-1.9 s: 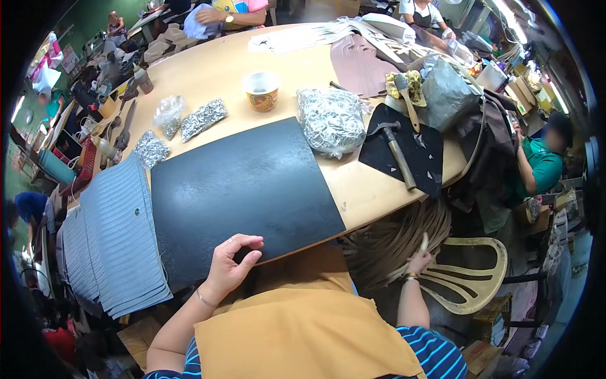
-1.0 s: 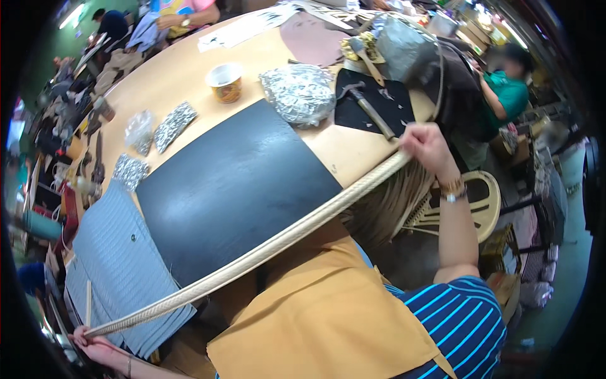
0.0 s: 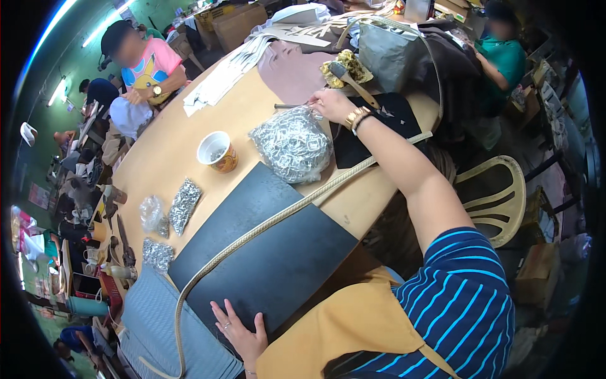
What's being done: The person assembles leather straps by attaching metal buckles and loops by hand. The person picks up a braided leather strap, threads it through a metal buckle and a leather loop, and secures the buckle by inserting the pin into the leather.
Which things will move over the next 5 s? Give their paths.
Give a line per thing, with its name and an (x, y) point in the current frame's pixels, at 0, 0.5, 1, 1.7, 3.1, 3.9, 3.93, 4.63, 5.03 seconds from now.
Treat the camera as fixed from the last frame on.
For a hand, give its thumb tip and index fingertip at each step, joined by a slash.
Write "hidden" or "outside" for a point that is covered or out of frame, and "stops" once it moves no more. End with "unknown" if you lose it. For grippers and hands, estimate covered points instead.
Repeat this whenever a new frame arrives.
right hand: (314, 104)/(313, 100) (308, 109)/(303, 105) (279, 105)/(279, 100) (312, 100)/(308, 97) (374, 111)/(377, 108) (398, 100)/(399, 103) (396, 101)/(398, 104) (396, 102)/(396, 104) (388, 110)/(392, 108)

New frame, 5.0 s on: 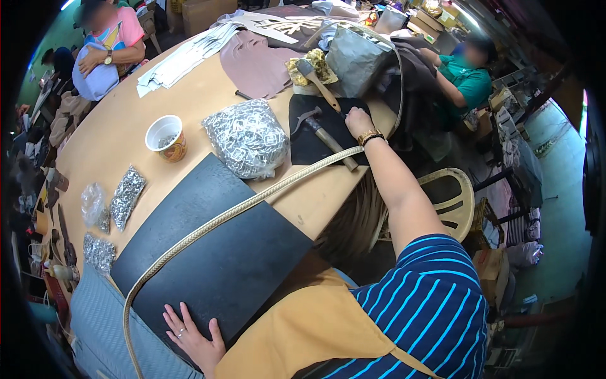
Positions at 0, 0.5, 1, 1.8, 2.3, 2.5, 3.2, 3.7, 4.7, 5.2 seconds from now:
handful of small metal fittings: (354, 117) (351, 117) (353, 119) (375, 100) (273, 190) (195, 265) hidden hidden hidden hidden
stack of blue woven-pattern sheets: (106, 330) (106, 330) (106, 330) (106, 330) (106, 330) (106, 330) (106, 330) (106, 330) (133, 355) (125, 352)
right hand: (349, 114)/(353, 113) (351, 116)/(355, 117) (353, 119)/(358, 119) (379, 97)/(377, 94) (197, 268)/(193, 261) (202, 268)/(183, 251) (249, 94)/(254, 87) (220, 84)/(225, 64) outside outside

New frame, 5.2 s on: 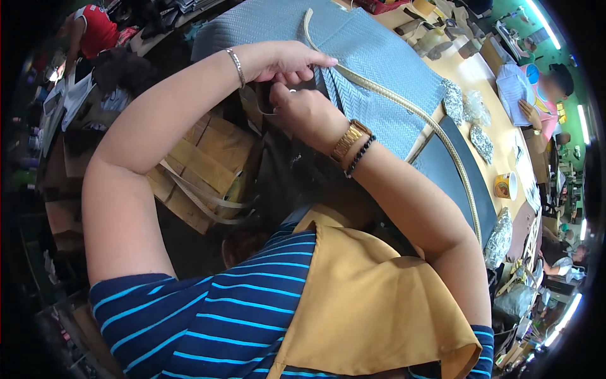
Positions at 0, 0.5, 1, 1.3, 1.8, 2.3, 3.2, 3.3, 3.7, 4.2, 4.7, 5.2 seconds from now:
stack of blue woven-pattern sheets: (374, 85) (359, 57) (358, 64) (361, 67) (364, 63) (368, 73) (363, 102) stops
bundle of dark leather straps: hidden hidden (213, 88) (227, 82) (237, 118) (246, 150) (261, 139) (266, 138) (262, 135) (262, 135) (262, 135) hidden
bunch of cream leather strips: (201, 199) (201, 199) (201, 199) (201, 199) (201, 199) (201, 199) (201, 199) (201, 199) (201, 199) (201, 199) (185, 209) (195, 187)
left hand: (337, 63)/(310, 69) (304, 69)/(294, 90) (261, 123)/(251, 119) (273, 113)/(263, 108) (258, 142)/(250, 134) (255, 174)/(250, 161) (276, 157)/(270, 152) (274, 160)/(272, 156) (302, 176)/(305, 174) (329, 164)/(330, 159) (191, 197)/(172, 200) (209, 152)/(207, 153)
right hand: (284, 112)/(285, 104) (331, 109)/(326, 103) (322, 120)/(323, 117) (325, 121)/(329, 116) (329, 119)/(329, 115) (327, 126)/(328, 123) (387, 216)/(384, 203) (410, 215)/(409, 205) (437, 223)/(437, 218) (437, 226)/(436, 221) stops

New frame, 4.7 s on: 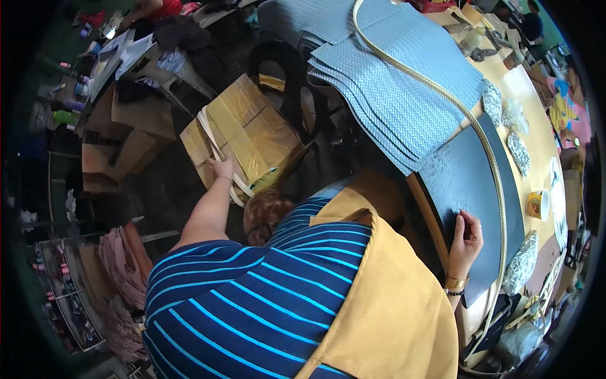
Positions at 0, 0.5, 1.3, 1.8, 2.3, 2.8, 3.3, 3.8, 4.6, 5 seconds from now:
long beige braided leather strap: (475, 125) (475, 125) (436, 192) (423, 129) (429, 118) (429, 218) (457, 227) (414, 236) (420, 239) (425, 236)
bunch of cream leather strips: (220, 159) (239, 142) hidden hidden hidden hidden hidden hidden hidden hidden
left hand: (228, 152)/(210, 153) (255, 117)/(254, 118) (440, 194)/(443, 194) (431, 68)/(445, 75) outside outside (488, 245)/(480, 255) (474, 234)/(463, 247) (471, 241)/(468, 248) (474, 238)/(470, 248)
right hand: (460, 218)/(461, 214) (460, 221)/(463, 217) (465, 223)/(471, 219) (477, 268)/(480, 267) (481, 310)/(480, 311) (411, 377)/outside (499, 267)/(499, 255) (489, 251)/(486, 243) (489, 248)/(486, 240) (488, 248)/(488, 236)

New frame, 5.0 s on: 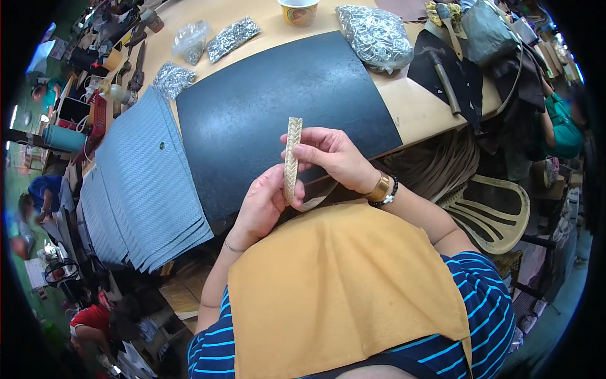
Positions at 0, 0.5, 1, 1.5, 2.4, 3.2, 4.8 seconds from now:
long beige braided leather strap: (293, 199) (280, 182) (251, 214) (355, 188) (315, 180) (305, 159) (268, 203)
left hand: (282, 168)/(300, 165) (270, 191)/(274, 194) (104, 195)/(104, 185) (276, 166)/(273, 140) (249, 86)/(242, 62) (257, 82)/(254, 77) (257, 173)/(259, 153)
right hand: (297, 148)/(285, 141) (373, 101)/(366, 90) (499, 190)/(503, 183) (301, 168)/(303, 165) outside (309, 25)/(309, 20) (289, 123)/(281, 116)

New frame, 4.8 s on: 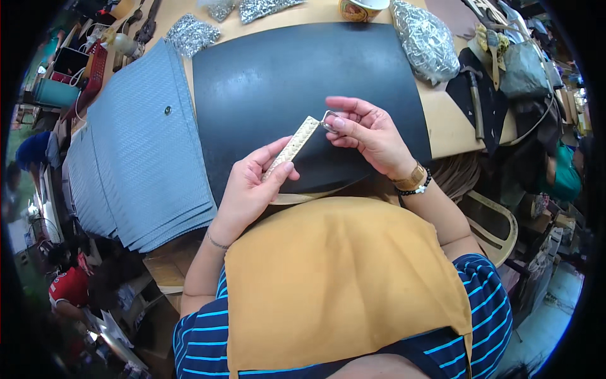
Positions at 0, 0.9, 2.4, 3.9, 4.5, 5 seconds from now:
long beige braided leather strap: (298, 198) (312, 199) (299, 147) (297, 148) (297, 142) (297, 139)
silver metal buckle: (330, 121) (303, 148) (254, 122) (283, 132) (284, 130) (280, 126)
left hand: (292, 164)/(292, 139) (299, 160)/(299, 152) (252, 133)/(246, 111) (268, 134)/(274, 121) (276, 138)/(266, 119) (273, 134)/(270, 117)
right hand: (340, 116)/(327, 104) (316, 149)/(312, 135) (311, 151)/(298, 144) (299, 150)/(296, 149) (301, 143)/(303, 146) (304, 142)/(304, 144)

